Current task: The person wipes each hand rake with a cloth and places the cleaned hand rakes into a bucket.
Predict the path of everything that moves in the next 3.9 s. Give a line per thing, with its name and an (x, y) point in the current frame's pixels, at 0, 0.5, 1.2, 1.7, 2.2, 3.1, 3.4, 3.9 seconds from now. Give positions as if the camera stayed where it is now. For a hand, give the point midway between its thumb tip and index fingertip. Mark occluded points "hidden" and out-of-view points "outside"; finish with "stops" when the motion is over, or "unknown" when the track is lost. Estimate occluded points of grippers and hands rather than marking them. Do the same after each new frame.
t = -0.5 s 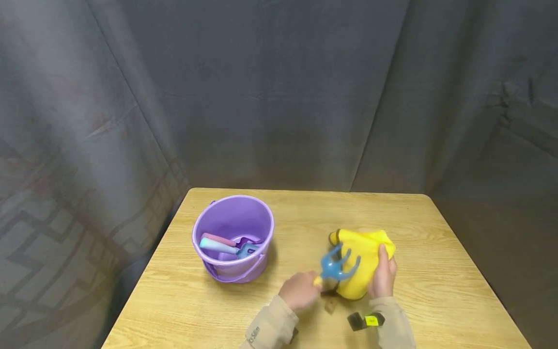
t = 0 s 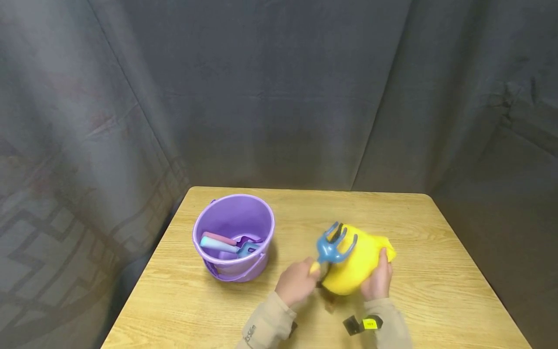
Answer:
blue hand rake with yellow handle: (318, 263) (324, 266) (324, 268) (325, 271) (325, 274) (322, 277) (316, 269) hidden
yellow cloth with dark trim: (357, 260) (337, 272) (331, 275) (333, 274) (345, 267) (357, 265) (358, 265) hidden
left hand: (321, 276) (328, 276) (327, 279) (329, 283) (327, 289) (323, 292) (317, 282) unknown
right hand: (385, 246) (365, 248) (360, 252) (364, 250) (375, 248) (388, 251) (386, 249) unknown

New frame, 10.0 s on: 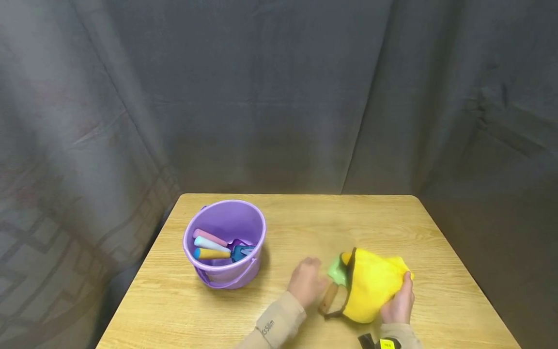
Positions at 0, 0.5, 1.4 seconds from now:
left hand: (327, 276) (333, 289) unknown

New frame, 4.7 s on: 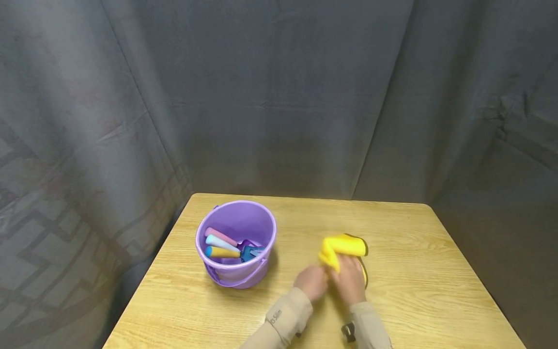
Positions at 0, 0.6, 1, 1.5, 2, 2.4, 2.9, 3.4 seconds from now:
yellow cloth with dark trim: (344, 252) (345, 252) (344, 252) (341, 255) (343, 260) (345, 263) (369, 267) hidden
green hand rake with wooden handle: hidden hidden (329, 277) (330, 282) (331, 285) (330, 288) (322, 284) hidden
left hand: (330, 283) (330, 288) (328, 291) (329, 294) (329, 297) (327, 300) (318, 298) unknown
right hand: (333, 263) (338, 264) (342, 264) (351, 262) (356, 265) (361, 265) (388, 266) unknown

